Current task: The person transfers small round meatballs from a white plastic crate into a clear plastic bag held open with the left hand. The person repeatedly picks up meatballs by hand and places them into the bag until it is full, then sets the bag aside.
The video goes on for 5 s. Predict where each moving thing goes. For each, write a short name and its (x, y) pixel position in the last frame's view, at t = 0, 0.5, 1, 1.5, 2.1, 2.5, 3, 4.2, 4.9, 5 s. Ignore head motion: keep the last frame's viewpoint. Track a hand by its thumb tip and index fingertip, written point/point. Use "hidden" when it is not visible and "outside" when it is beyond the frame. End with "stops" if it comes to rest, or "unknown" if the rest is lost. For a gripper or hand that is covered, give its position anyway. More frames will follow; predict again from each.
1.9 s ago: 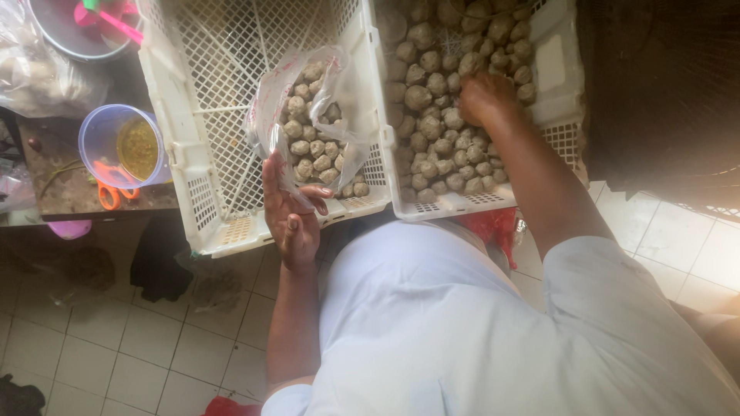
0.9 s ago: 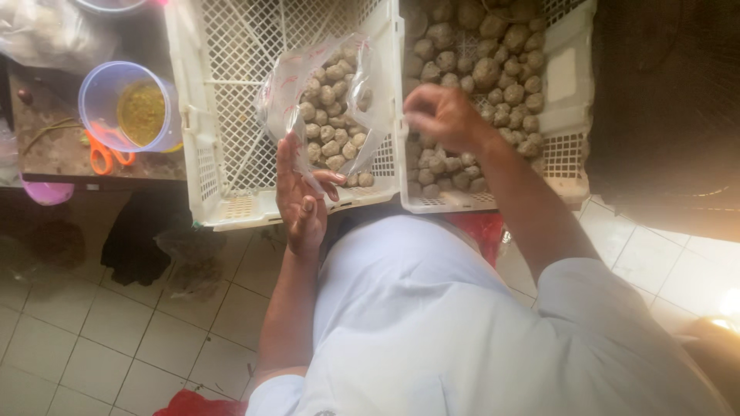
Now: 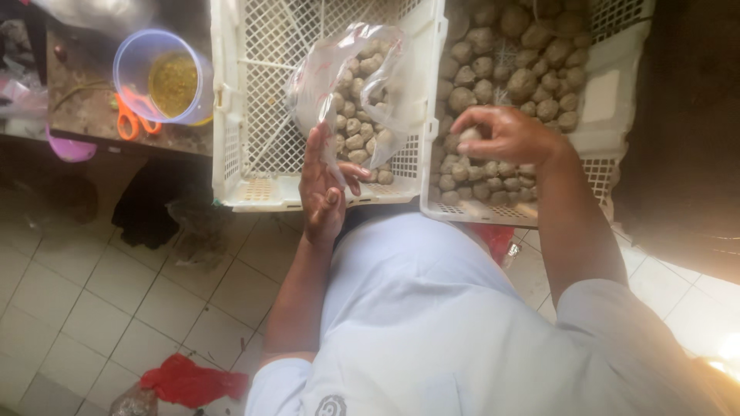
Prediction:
clear plastic bag of meatballs: (349, 102) (351, 101) (352, 100) (362, 88) (362, 88) (364, 84) (354, 90) (350, 108) (359, 105) (352, 104)
left hand: (335, 194)/(314, 128) (326, 195)/(302, 133) (328, 197)/(304, 134) (330, 187)/(304, 127) (332, 179)/(303, 127) (336, 177)/(308, 125) (334, 190)/(310, 128) (330, 199)/(310, 131) stops
right hand: (461, 147)/(454, 133) (490, 67)/(485, 56) (490, 101)/(494, 87) (366, 147)/(358, 118) outside outside (492, 117)/(493, 107) (394, 182)/(400, 176) (525, 141)/(513, 123) (519, 146)/(512, 126)

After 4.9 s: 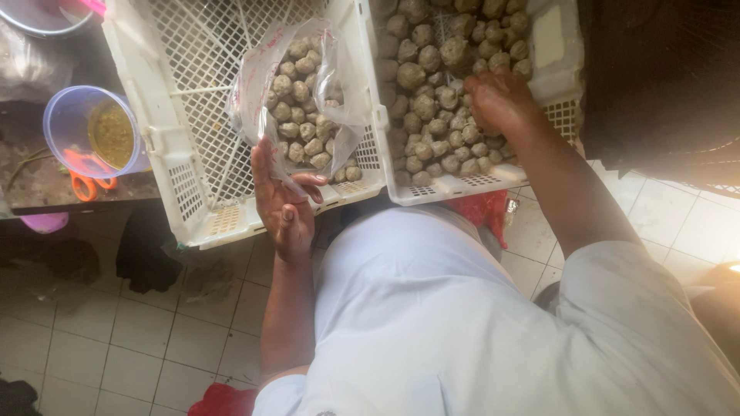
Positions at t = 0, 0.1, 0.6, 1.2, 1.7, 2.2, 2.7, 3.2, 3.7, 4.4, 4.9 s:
left hand: (288, 208)/(254, 146) (286, 207)/(252, 144) (287, 206)/(254, 143) (290, 206)/(255, 145) (300, 201)/(269, 138) (294, 202)/(259, 141) stops
right hand: (485, 105)/(471, 88) (480, 111)/(469, 92) (346, 131)/(340, 109) (477, 105)/(480, 93) (388, 163)/(381, 157) (491, 82)/(494, 66) (453, 104)/(457, 94) (399, 69)/(403, 69) (468, 54)/(473, 39) (468, 34)/(473, 10) (485, 42)/(486, 18)

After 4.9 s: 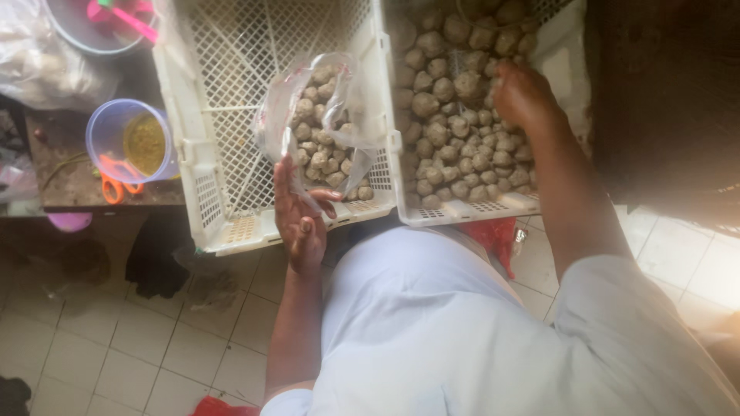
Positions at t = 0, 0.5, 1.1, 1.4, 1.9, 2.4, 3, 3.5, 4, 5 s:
clear plastic bag of meatballs: (317, 127) (328, 125) (326, 125) (317, 131) (324, 125) (328, 126) (313, 126) (311, 131) (334, 121) (323, 130)
small round meatball: hidden hidden hidden hidden hidden hidden (423, 145) (426, 124) hidden hidden
left hand: (307, 219)/(276, 160) (312, 218)/(281, 159) (312, 218)/(280, 159) (311, 218)/(283, 158) (314, 221)/(283, 162) (317, 217)/(288, 157) (317, 217)/(289, 156) (315, 222)/(288, 159) (314, 220)/(285, 159) (321, 222)/(291, 161)
right hand: (499, 81)/(501, 60) (381, 145)/(372, 133) (520, 66)/(528, 31) (429, 146)/(414, 142) (471, 62)/(474, 54) (500, 91)/(495, 68) (423, 148)/(404, 149) (419, 142)/(410, 119) (364, 144)/(354, 124) (425, 169)/(417, 159)

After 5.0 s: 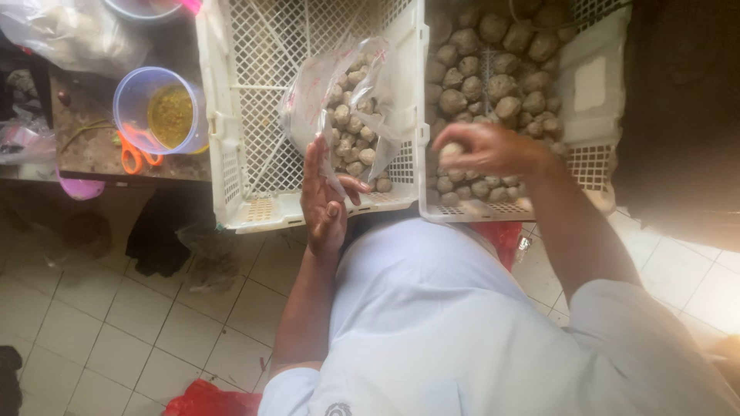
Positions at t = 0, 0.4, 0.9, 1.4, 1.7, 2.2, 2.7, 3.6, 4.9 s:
clear plastic bag of meatballs: (343, 113) (357, 113) (349, 112) (337, 116) (328, 115) (336, 120) (327, 116) (350, 110) (346, 118)
small round meatball: hidden hidden hidden (468, 148) (449, 167) hidden hidden hidden hidden
left hand: (334, 207)/(308, 144) (332, 208)/(307, 144) (335, 204)/(311, 142) (339, 201)/(315, 138) (345, 176)/(317, 143) (353, 198)/(303, 150) (348, 196)/(293, 155) (342, 201)/(284, 158) (340, 203)/(285, 158)
right hand: (442, 163)/(434, 152) (481, 86)/(482, 75) (556, 127)/(548, 107) (469, 135)/(458, 133) (452, 156)/(441, 160) (402, 158)/(384, 152) (363, 150)/(353, 152) (527, 113)/(532, 103) (460, 127)/(466, 121)

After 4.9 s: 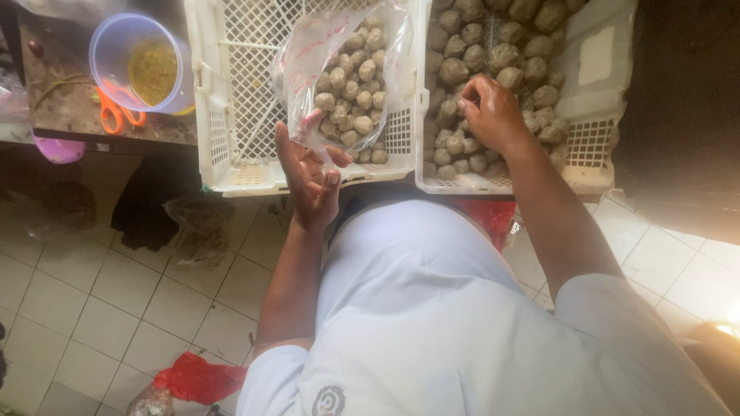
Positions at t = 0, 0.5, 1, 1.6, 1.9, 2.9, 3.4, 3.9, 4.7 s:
clear plastic bag of meatballs: (342, 81) (332, 78) (330, 72) (350, 66) (352, 72) (326, 77) (336, 66) (341, 69) (343, 66)
left hand: (334, 173)/(275, 123) (336, 174)/(279, 122) (336, 172)/(269, 121) (340, 172)/(273, 129) (340, 174)/(273, 130) (334, 174)/(267, 126) (331, 177)/(260, 128) (339, 171)/(271, 125) (336, 169)/(264, 125)
right hand: (457, 100)/(463, 95) (446, 127)/(435, 103) (352, 113)/(345, 99) (550, 84)/(550, 69) (541, 86)/(548, 76) (349, 141)/(340, 142) (518, 49)/(523, 40) (500, 112)/(499, 98) (511, 59)/(508, 63)

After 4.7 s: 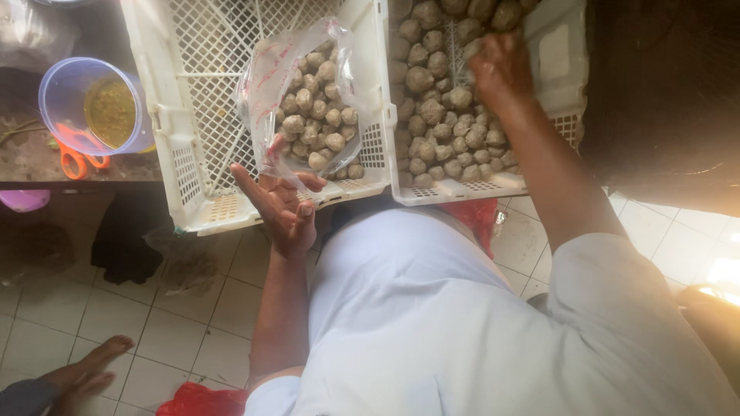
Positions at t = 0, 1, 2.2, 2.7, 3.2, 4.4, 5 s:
clear plastic bag of meatballs: (303, 102) (305, 106) (302, 115) (295, 112) (296, 118) (294, 100) (291, 123)
left hand: (307, 205)/(229, 168) (312, 202)/(236, 165) (303, 200)/(231, 157) (302, 205)/(234, 160) (292, 202)/(226, 159) (277, 171)/(193, 115) (283, 205)/(218, 150)
right hand: (476, 67)/(474, 71) (484, 101)/(477, 90) (432, 115)/(430, 102) (489, 95)/(489, 84) (458, 108)/(452, 89) (454, 108)/(449, 89) (414, 116)/(399, 106)

